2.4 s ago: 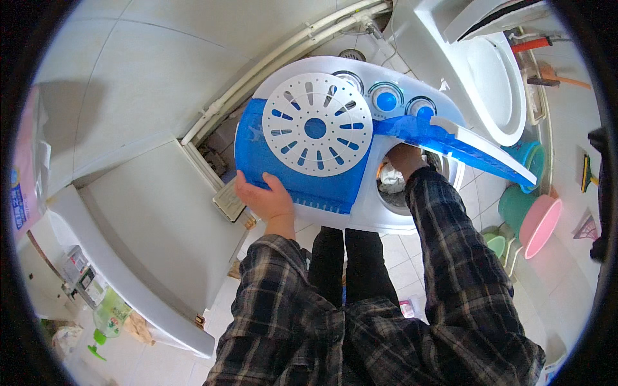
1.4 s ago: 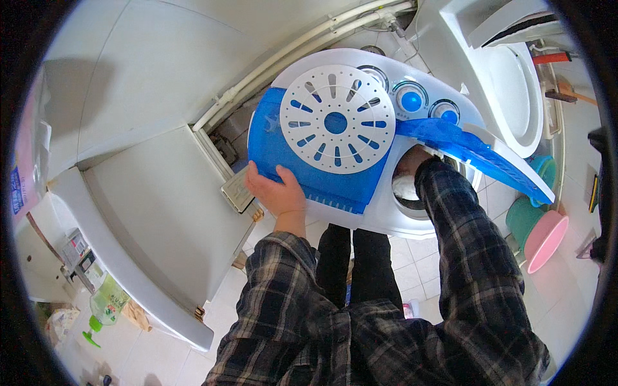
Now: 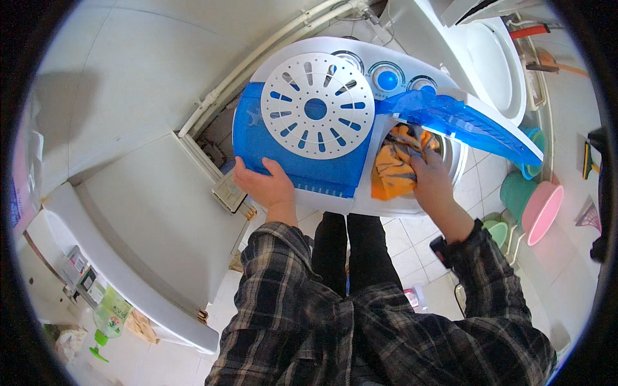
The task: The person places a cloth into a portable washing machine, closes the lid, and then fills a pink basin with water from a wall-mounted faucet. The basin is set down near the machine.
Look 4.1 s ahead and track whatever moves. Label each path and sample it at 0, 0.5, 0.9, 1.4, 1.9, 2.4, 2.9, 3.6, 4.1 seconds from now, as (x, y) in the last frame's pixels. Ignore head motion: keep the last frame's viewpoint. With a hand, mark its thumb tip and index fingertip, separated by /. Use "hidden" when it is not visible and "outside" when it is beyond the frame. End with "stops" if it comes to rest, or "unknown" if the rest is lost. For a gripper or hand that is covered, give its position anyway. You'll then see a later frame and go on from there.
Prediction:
orange patterned cloth: (398, 162) (397, 161) (396, 160) (395, 160) (381, 167) stops
white cloth: hidden hidden hidden hidden (422, 143) (406, 157) (417, 162) (400, 157) (406, 154)
right hand: (415, 178)/(412, 164) (415, 157)/(414, 155) (409, 149)/(410, 147) (412, 145)/(414, 146) (416, 160)/(420, 166) (425, 186)/(440, 192) (444, 186)/(457, 190) (401, 153)/(399, 140) (429, 173)/(413, 161)

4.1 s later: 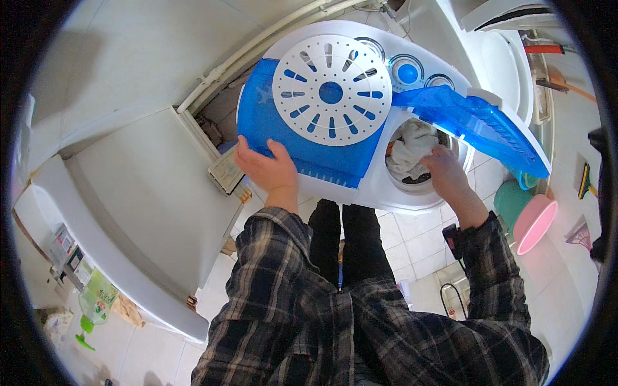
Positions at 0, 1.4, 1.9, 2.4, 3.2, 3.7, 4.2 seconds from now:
white perforated plastic disc: (331, 91) (331, 91) (331, 91) (388, 182) (410, 147) stops
white cloth: (411, 150) (399, 154) (401, 151) (404, 146) hidden hidden hidden
right hand: (432, 171)/(417, 158) (404, 154)/(392, 141) (381, 142)/(366, 119) (385, 190)/(384, 182) (409, 153)/(409, 151) (408, 165)/(397, 160) (530, 157)/(512, 162)

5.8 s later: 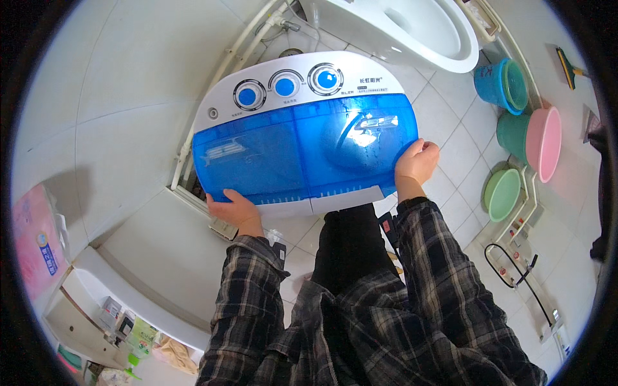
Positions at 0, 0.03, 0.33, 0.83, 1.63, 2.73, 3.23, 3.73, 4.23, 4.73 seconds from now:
blue and white portable washing machine: (304, 137) (304, 138) (305, 136) (305, 136) (305, 137) (305, 137) (302, 139) (303, 139) (313, 134) (261, 137)
blue spin timer knob: (326, 79) (326, 79) (326, 79) (326, 79) (326, 79) (330, 79) (339, 79) (348, 74) stops
left hand: (225, 190)/(206, 195) (225, 190)/(206, 195) (225, 190)/(207, 196) (224, 190)/(206, 196) (224, 190)/(206, 196) (229, 189)/(209, 195) (231, 188)/(211, 192) (232, 185)/(212, 190) (216, 160)/(209, 168) (197, 203)/(205, 209)
right hand: (421, 139)/(427, 145) (421, 140)/(426, 144) (421, 140)/(424, 145) (421, 139)/(424, 145) (421, 139)/(422, 145) (329, 82)/(342, 65) (337, 80)/(359, 70) (433, 114)/(430, 116) (431, 110)/(432, 113) (343, 47)/(355, 45)

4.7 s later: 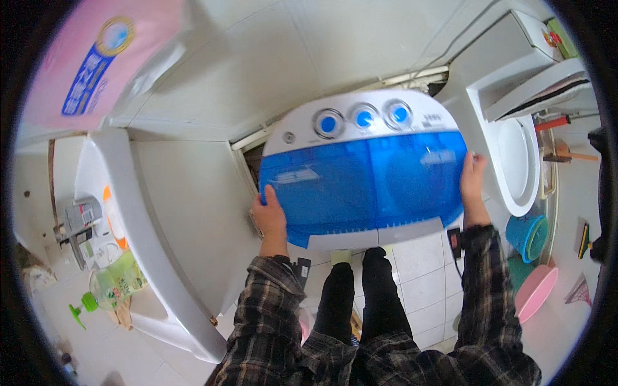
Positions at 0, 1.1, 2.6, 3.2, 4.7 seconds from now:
blue and white portable washing machine: (363, 172) (358, 157) (496, 360) stops
blue translucent spin tub lid: (417, 183) (417, 183) (403, 75) (474, 117) (474, 117)
left hand: (268, 184)/(263, 193) (248, 175)/(251, 185) (324, 48)/(320, 19) (426, 280)/(446, 263) (527, 285)/(520, 277)
right hand: (470, 154)/(473, 155) (458, 137)/(466, 133) (386, 346)/(388, 345) (389, 355)/(390, 355) (411, 373)/(407, 373)

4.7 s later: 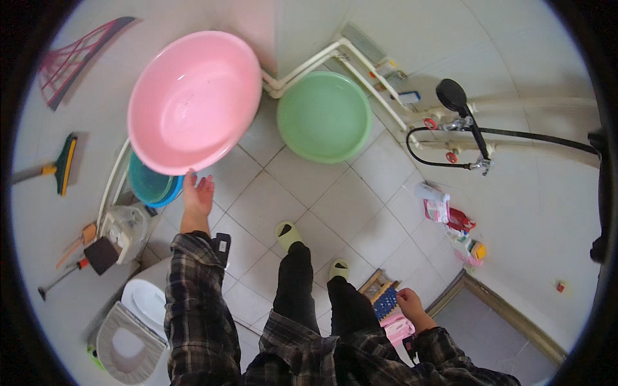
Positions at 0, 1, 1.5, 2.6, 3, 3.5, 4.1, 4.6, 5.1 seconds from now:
pink plastic basin: (195, 102) (301, 170) (334, 171) (416, 195) stops
left hand: (188, 170)/(196, 174) (263, 263)/(258, 245) (296, 255)/(294, 243) (376, 253)/(372, 244) (375, 252)/(372, 244) unknown
right hand: (397, 297)/(399, 295) (484, 148)/(487, 137) (481, 143)/(491, 143) (480, 167)/(483, 156) (480, 167)/(483, 155) (481, 167)/(484, 155) (482, 167)/(484, 155) (482, 166)/(484, 155) (490, 182)/(493, 178)

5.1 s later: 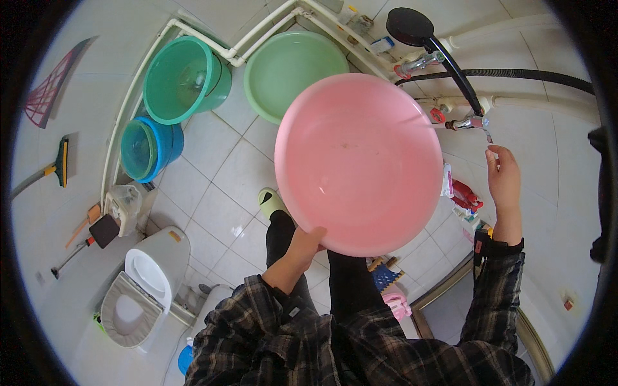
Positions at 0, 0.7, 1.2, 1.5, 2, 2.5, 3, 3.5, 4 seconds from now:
pink plastic basin: (358, 164) (352, 160) (281, 145) (276, 163) (239, 267) (210, 356) (193, 379) (190, 370) (203, 378)
left hand: (325, 228)/(327, 219) (318, 223)/(321, 215) (253, 216)/(256, 204) (258, 244)/(262, 227) (248, 361)/(249, 351) (313, 384)/(314, 380) (331, 385)/(332, 379) (332, 381)/(332, 375) (315, 385)/(317, 379)
right hand: (488, 151)/(494, 146) (475, 141)/(474, 133) (373, 184)/(374, 182) (369, 181)/(366, 181) (331, 275)/(327, 257) (202, 366)/(204, 355) (170, 384)/(170, 375) (178, 377)/(174, 369) (195, 385)/(190, 377)

